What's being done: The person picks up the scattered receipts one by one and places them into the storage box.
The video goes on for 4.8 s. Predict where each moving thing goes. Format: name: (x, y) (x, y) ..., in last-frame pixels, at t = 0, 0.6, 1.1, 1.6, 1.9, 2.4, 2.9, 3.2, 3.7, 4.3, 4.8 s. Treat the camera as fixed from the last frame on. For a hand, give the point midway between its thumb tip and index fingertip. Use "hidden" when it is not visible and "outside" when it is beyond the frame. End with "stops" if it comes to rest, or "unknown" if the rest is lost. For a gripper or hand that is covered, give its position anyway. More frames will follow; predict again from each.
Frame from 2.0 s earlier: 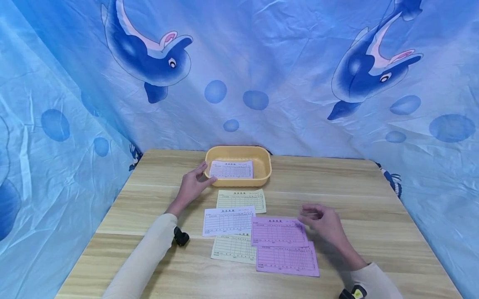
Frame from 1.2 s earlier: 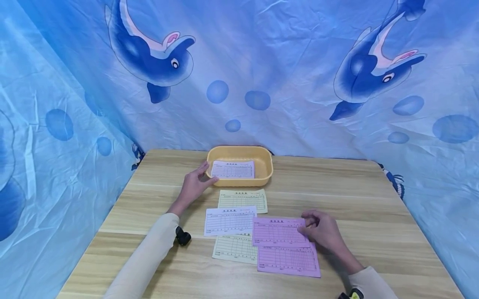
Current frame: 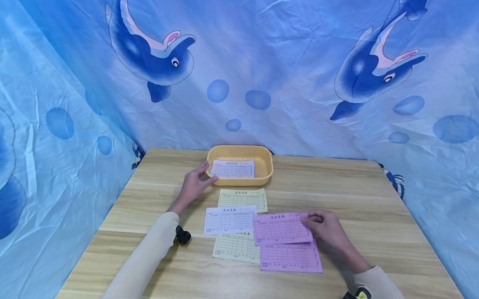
pink receipt: (283, 228) (275, 212) (265, 187) (252, 162) (247, 157) (240, 158) (234, 164) (234, 167) stops
right hand: (300, 222) (294, 204) (284, 180) (270, 156) (264, 152) (255, 152) (247, 156) (246, 156) (255, 147) (286, 166) (304, 201)

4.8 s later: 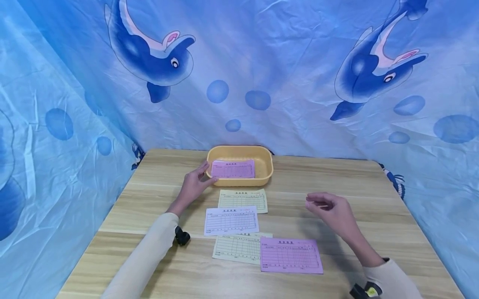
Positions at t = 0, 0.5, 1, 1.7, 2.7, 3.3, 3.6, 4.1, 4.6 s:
pink receipt: (290, 255) (290, 255) (290, 255) (290, 255) (289, 236) (281, 203) (275, 185) (263, 164) (251, 157)
right hand: (304, 202) (316, 227) (310, 243) (309, 250) (308, 231) (301, 201) (295, 183) (280, 158) (266, 149)

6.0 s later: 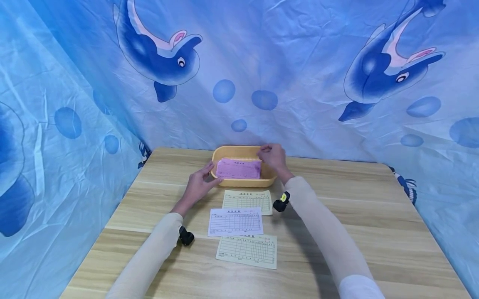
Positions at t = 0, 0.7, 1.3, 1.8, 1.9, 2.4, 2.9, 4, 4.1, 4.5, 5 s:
white receipt: (236, 222) (236, 222) (236, 222) (236, 222) (236, 222) (236, 222) (236, 220) (239, 216) (240, 215) (243, 202) (244, 173)
right hand: (254, 152) (261, 166) (256, 200) (255, 210) (254, 211) (253, 213) (254, 215) (257, 206) (258, 205) (262, 193) (265, 167)

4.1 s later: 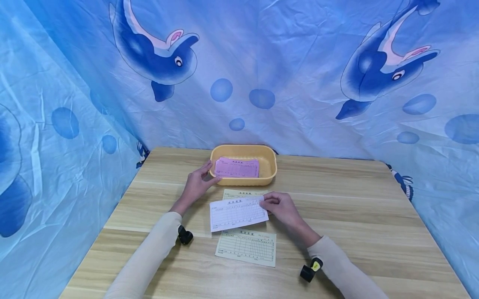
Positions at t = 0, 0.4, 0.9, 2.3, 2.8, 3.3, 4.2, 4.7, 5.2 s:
white receipt: (239, 213) (241, 201) (242, 171) (239, 162) (237, 169) stops
right hand: (257, 203) (260, 191) (263, 165) (252, 155) (250, 153) (255, 147) (267, 180) (267, 191) (263, 195)

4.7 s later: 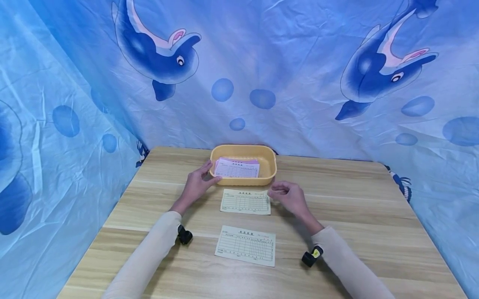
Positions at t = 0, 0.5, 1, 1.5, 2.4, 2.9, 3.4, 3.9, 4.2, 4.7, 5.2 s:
pale yellow receipt: (245, 201) (245, 201) (245, 201) (246, 202) (249, 198) (249, 186) (249, 171) (245, 156) (242, 154) (239, 161) (236, 165)
right hand: (266, 191) (263, 195) (262, 196) (262, 197) (266, 193) (267, 181) (267, 166) (263, 152) (258, 149) (253, 155) (249, 157)

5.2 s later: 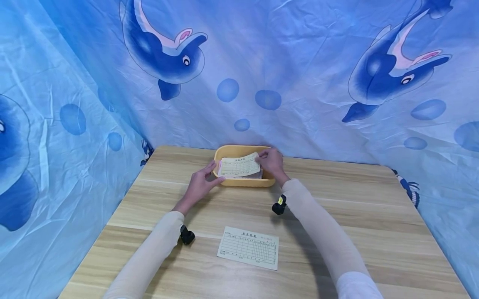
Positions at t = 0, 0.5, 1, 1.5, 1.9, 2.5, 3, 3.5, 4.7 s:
pale yellow receipt: (249, 248) (249, 248) (249, 248) (249, 248) (249, 248) (249, 248) (249, 246) (249, 244) (253, 221)
right hand: (253, 158) (257, 152) (264, 153) (272, 183) (273, 211) (271, 237) (269, 244) (270, 244) (274, 217)

